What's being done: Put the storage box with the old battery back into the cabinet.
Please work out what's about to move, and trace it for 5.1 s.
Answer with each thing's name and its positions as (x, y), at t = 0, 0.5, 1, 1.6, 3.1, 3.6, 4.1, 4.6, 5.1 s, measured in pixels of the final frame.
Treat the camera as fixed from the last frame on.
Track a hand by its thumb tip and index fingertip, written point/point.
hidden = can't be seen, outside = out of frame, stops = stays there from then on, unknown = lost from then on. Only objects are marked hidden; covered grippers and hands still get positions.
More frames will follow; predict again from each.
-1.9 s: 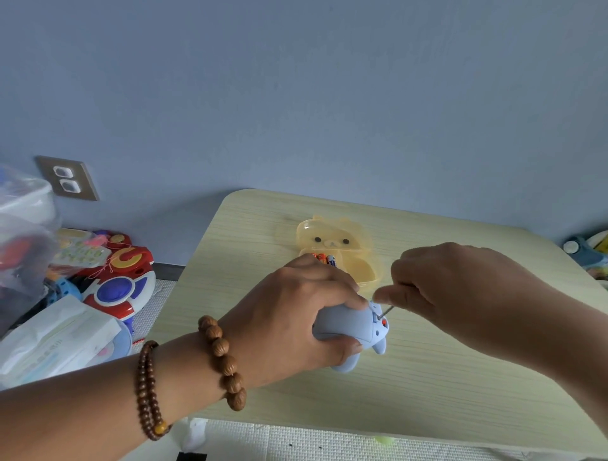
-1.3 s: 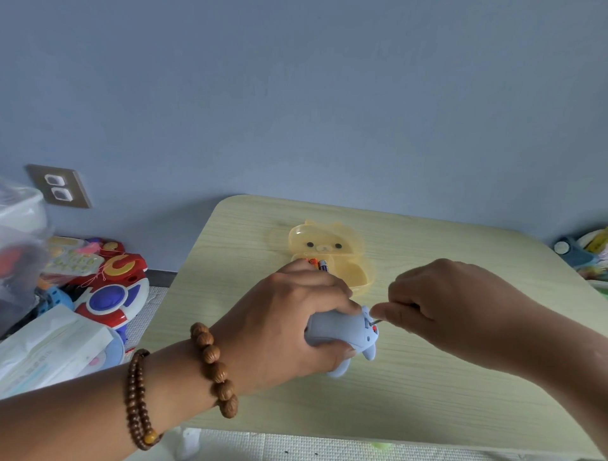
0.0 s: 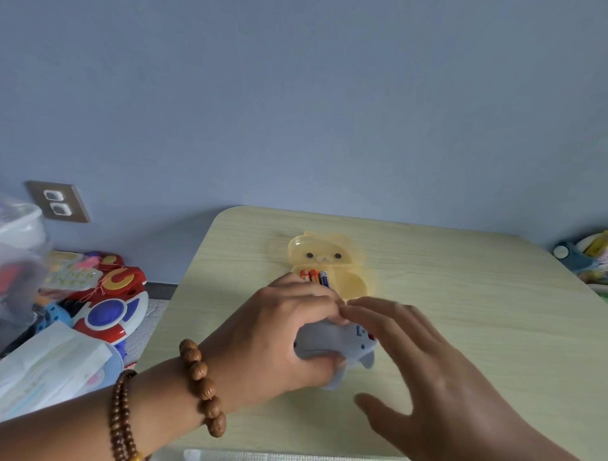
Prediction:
light blue plastic toy: (334, 343) (339, 295) (279, 199) (263, 209) stops
translucent yellow bear storage box: (327, 268) (327, 268) (327, 268) (327, 268) (317, 356) (323, 360) (319, 366) (318, 370) (315, 333)
left hand: (342, 363)/(344, 323) (346, 330)/(348, 255) (281, 221)/(280, 177) (261, 216)/(255, 190) (301, 290)/(304, 274) (309, 374)/(308, 353) (298, 410)/(306, 363) (291, 419)/(321, 347) (315, 365)/(311, 309)
right hand: (364, 398)/(347, 311) (383, 280)/(357, 283) (293, 226)/(291, 186) (272, 219)/(271, 195) (350, 394)/(338, 403) (357, 411)/(380, 381) (349, 415)/(350, 352) (347, 440)/(333, 329) (324, 362)/(332, 315)

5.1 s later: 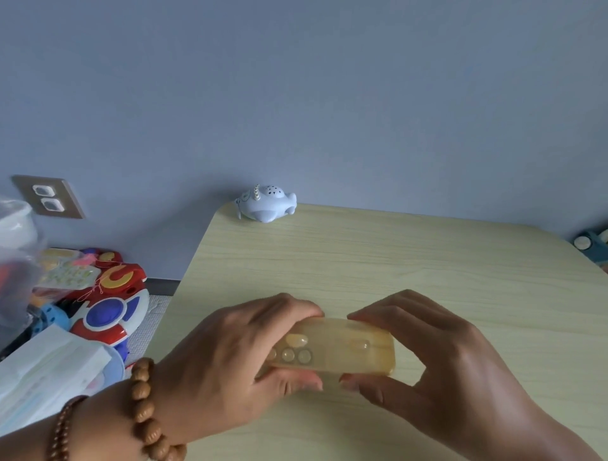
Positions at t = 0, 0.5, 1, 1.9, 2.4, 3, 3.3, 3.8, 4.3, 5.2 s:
small black-handled screwdriver: (444, 336) (444, 336) (475, 167) hidden hidden hidden hidden hidden hidden hidden
translucent yellow bear storage box: (330, 347) (308, 268) (298, 154) hidden hidden hidden hidden hidden hidden hidden
left hand: (331, 383)/(324, 318) (285, 278)/(287, 227) (264, 65)/outside unknown
right hand: (341, 381)/(348, 324) (408, 344)/(443, 358) (460, 165)/(459, 154) unknown

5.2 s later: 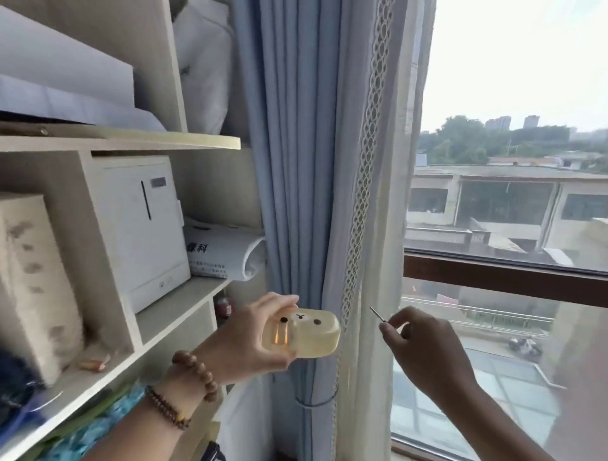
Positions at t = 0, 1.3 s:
small black-handled screwdriver: (384, 320) (203, 280)
translucent yellow bear storage box: (302, 334) (182, 296)
left hand: (300, 352)/(300, 294) (190, 306)/(161, 279)
right hand: (379, 326)/(386, 335) (201, 277)/(203, 281)

